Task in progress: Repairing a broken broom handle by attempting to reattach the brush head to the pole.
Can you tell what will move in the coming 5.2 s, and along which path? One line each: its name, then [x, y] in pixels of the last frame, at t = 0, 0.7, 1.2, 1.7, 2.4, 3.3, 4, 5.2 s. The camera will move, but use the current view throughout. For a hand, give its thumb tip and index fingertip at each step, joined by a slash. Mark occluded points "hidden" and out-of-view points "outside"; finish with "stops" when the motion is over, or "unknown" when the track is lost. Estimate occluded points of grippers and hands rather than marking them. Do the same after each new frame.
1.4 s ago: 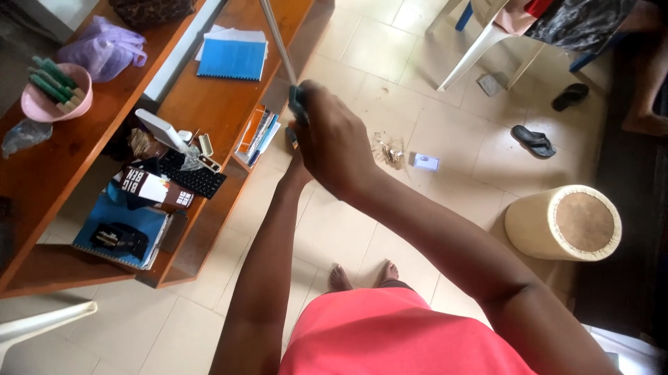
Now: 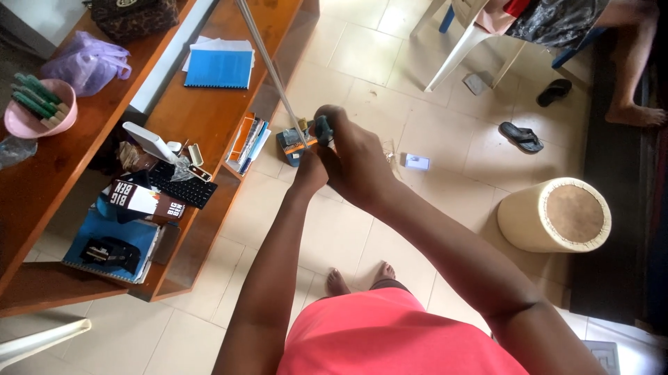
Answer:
broom with metal pole, dark grip and blue head: [323, 134] [355, 142] [371, 152] [394, 152] [376, 157] [397, 152] [387, 153] [431, 144]
left hand: [334, 152]/[332, 145] [352, 162]/[349, 162] [372, 168]/[372, 160] [384, 163]/[381, 162] [369, 173]/[367, 170] [381, 169]/[379, 172] [378, 167]/[374, 168] [410, 165]/[409, 166]
right hand: [317, 146]/[320, 116] [359, 128]/[367, 87] [365, 160]/[372, 137] [393, 161]/[407, 138] [379, 163]/[383, 138] [409, 130]/[437, 103] [382, 156]/[391, 139] [454, 125]/[479, 100]

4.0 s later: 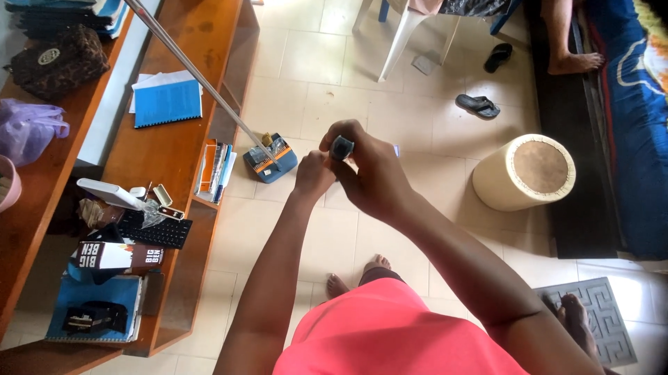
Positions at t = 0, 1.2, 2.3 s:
broom with metal pole, dark grip and blue head: [340, 152] [380, 134] [392, 115]
left hand: [340, 165]/[336, 166] [369, 156]/[369, 157] [374, 123]/[375, 117]
right hand: [329, 158]/[332, 141] [389, 114]/[404, 87] [398, 104]/[413, 78]

